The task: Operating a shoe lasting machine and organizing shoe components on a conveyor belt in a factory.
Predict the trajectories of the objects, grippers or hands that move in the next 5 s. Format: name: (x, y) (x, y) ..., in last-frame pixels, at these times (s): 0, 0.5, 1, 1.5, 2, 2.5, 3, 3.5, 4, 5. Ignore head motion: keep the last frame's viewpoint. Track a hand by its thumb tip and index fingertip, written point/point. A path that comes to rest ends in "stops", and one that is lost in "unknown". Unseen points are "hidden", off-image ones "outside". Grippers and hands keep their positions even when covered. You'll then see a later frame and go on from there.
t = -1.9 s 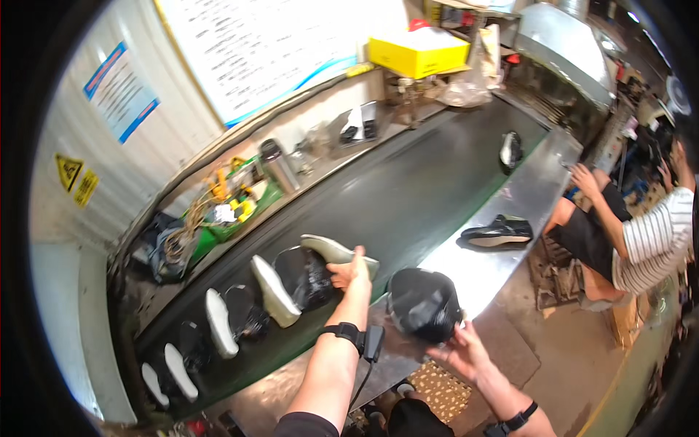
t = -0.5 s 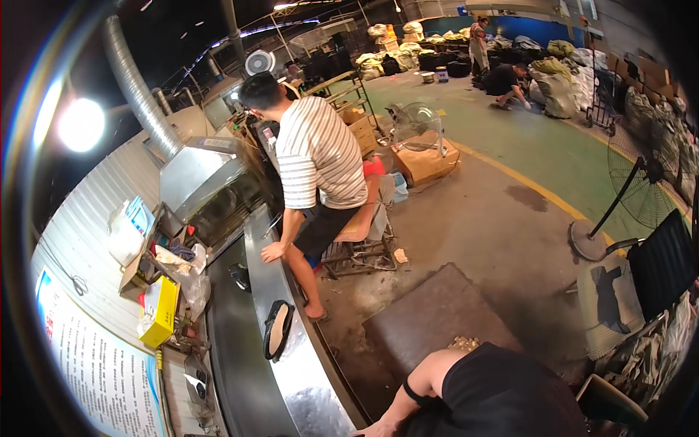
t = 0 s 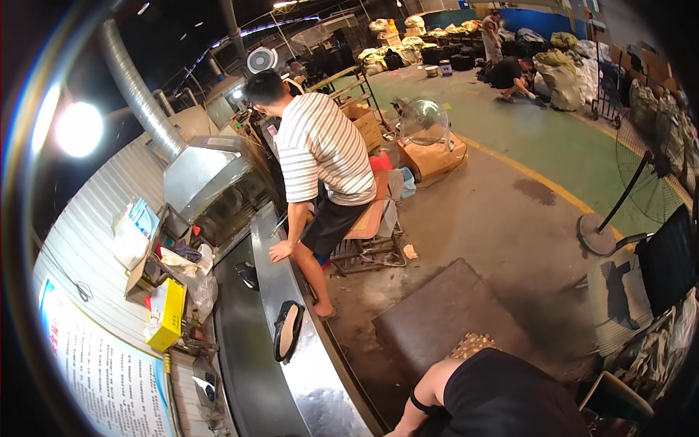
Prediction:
left hand: (346, 436)/outside outside outside outside unknown

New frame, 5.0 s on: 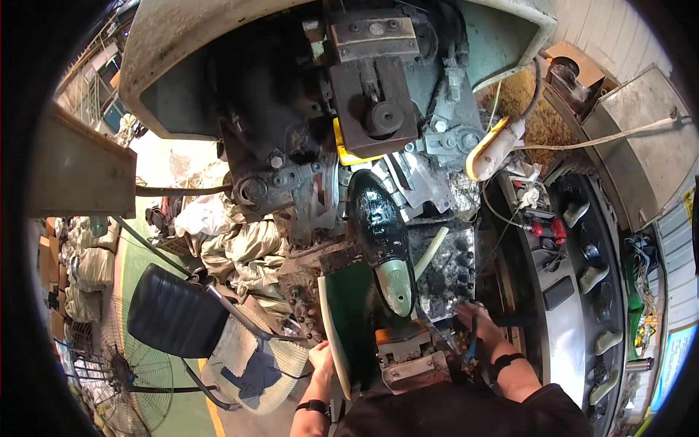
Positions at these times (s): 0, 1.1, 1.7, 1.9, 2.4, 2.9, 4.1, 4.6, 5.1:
black shoe on a last: hidden (346, 357) (402, 405) (484, 378) (567, 384) outside outside stops
pale green shoe last: (603, 390) (603, 390) (603, 390) (603, 390) (603, 390) (603, 390) (603, 390) (585, 423) (572, 425)
glossy black shoe upper: (601, 398) (601, 398) (601, 398) (601, 398) (601, 398) (601, 398) outside outside outside
left hand: (330, 346)/(327, 342) (360, 359)/(347, 336) (330, 387)/(356, 334) (422, 339)/(489, 325) (572, 349)/(576, 343) (558, 369)/(559, 359) (575, 390)/(574, 386) (577, 411)/(592, 407) (541, 434)/outside
right hand: (468, 304)/(466, 305) (493, 296)/(500, 275) (432, 420)/(465, 372) (526, 379)/(492, 365) (563, 397)/(557, 385) outside outside outside outside

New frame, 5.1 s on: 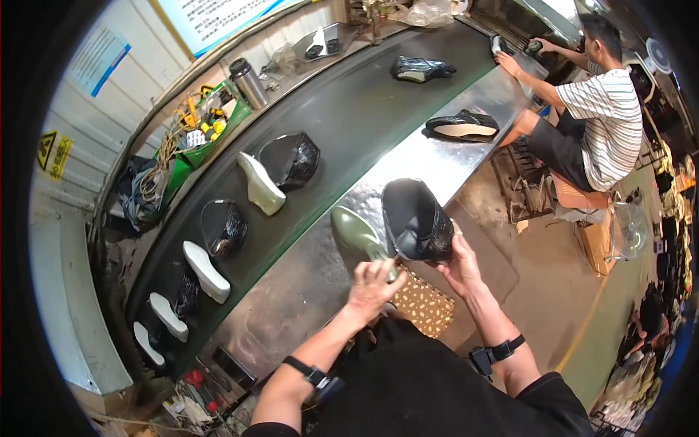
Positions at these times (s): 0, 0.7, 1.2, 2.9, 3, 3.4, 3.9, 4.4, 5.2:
pale green shoe last: (360, 238) (386, 284) (385, 298) outside stops
glossy black shoe upper: (417, 221) (367, 249) (362, 266) outside stops
left hand: (391, 285)/(400, 275) (338, 217)/(336, 219) (340, 235)/(330, 241) outside outside outside outside outside outside
right hand: (457, 235)/(447, 227) (381, 301)/(398, 256) (392, 310)/(389, 271) outside outside outside outside (277, 388)/(284, 385) outside

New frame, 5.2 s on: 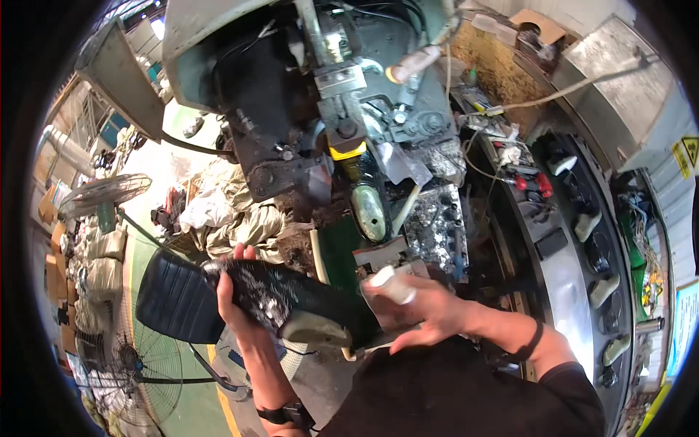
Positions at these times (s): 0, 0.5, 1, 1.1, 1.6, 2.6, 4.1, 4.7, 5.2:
pale green shoe last: (315, 329) (512, 295) (574, 405) (569, 416) outside outside outside outside hidden
glossy black shoe upper: (268, 295) (492, 241) (569, 410) (566, 421) outside outside outside outside hidden
pale green shoe last: (616, 349) (616, 349) (616, 349) (616, 349) (621, 350) (586, 351) (565, 367) (561, 357) (517, 315)
glossy black shoe upper: (608, 375) (608, 375) (608, 375) (608, 375) (608, 375) (571, 395) (570, 344) (564, 326) (481, 255)
left hand: (226, 272)/(240, 254) (470, 195)/(476, 201) (575, 320)/(573, 313) (582, 328)/(579, 320) (603, 360)/(606, 343) (573, 345)/(559, 359) (578, 317)/(572, 316) (576, 304)/(568, 294) (483, 191)/(464, 191)
right hand: (396, 339)/(382, 287) (498, 326)/(555, 280) (567, 420)/(561, 419) (563, 435)/(556, 434) outside (567, 427)/(567, 422) (540, 365)/(565, 368) (565, 345)/(560, 341) (508, 261)/(502, 247)

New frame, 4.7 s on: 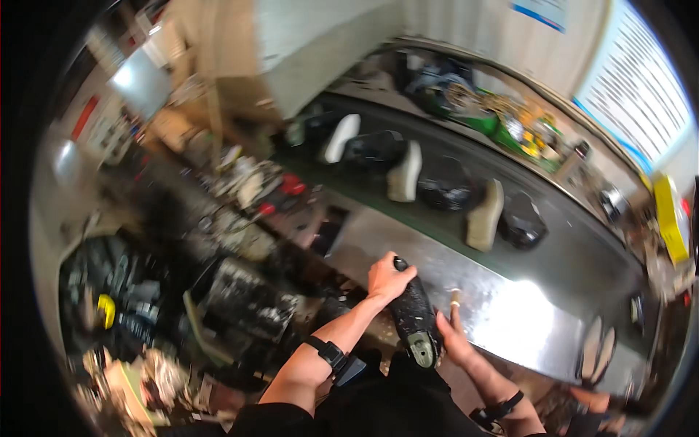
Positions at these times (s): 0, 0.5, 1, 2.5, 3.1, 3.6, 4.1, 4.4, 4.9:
pale green shoe last: (421, 349) (208, 398) (145, 379) (155, 358) stops
glossy black shoe upper: (411, 306) (224, 338) (152, 336) (154, 325) stops
left hand: (415, 268)/(399, 264) (181, 302)/(186, 302) (156, 359)/(165, 347) (165, 343)/(173, 342) (168, 344)/(176, 338) (213, 373)/(210, 372) (228, 401)/(227, 401) (247, 399)/(242, 389) (242, 398)/(243, 387)
right hand: (434, 320)/(442, 307) (248, 325)/(245, 312) (170, 331)/(171, 320) (174, 317)/(183, 300) (175, 319)/(177, 309) (196, 308)/(201, 296) (230, 296)/(224, 289) (208, 301)/(208, 300) (211, 301)/(211, 304)

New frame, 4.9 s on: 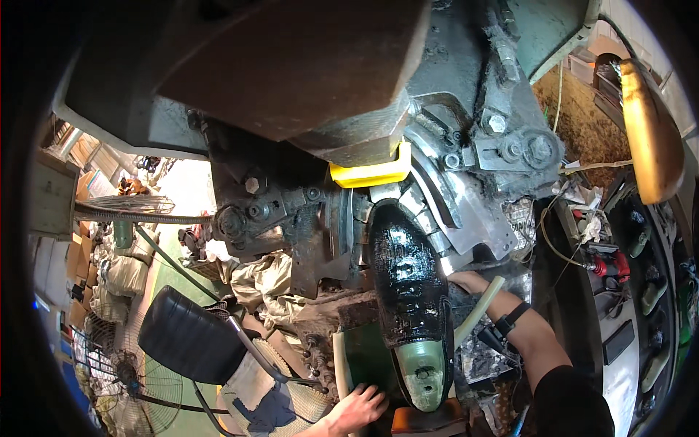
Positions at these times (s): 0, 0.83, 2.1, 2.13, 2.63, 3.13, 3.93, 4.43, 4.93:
left hand: (373, 412)/(388, 402) outside outside/(611, 433) outside/(623, 430) unknown
right hand: (444, 277)/(435, 277) (447, 280)/(437, 276) outside outside unknown

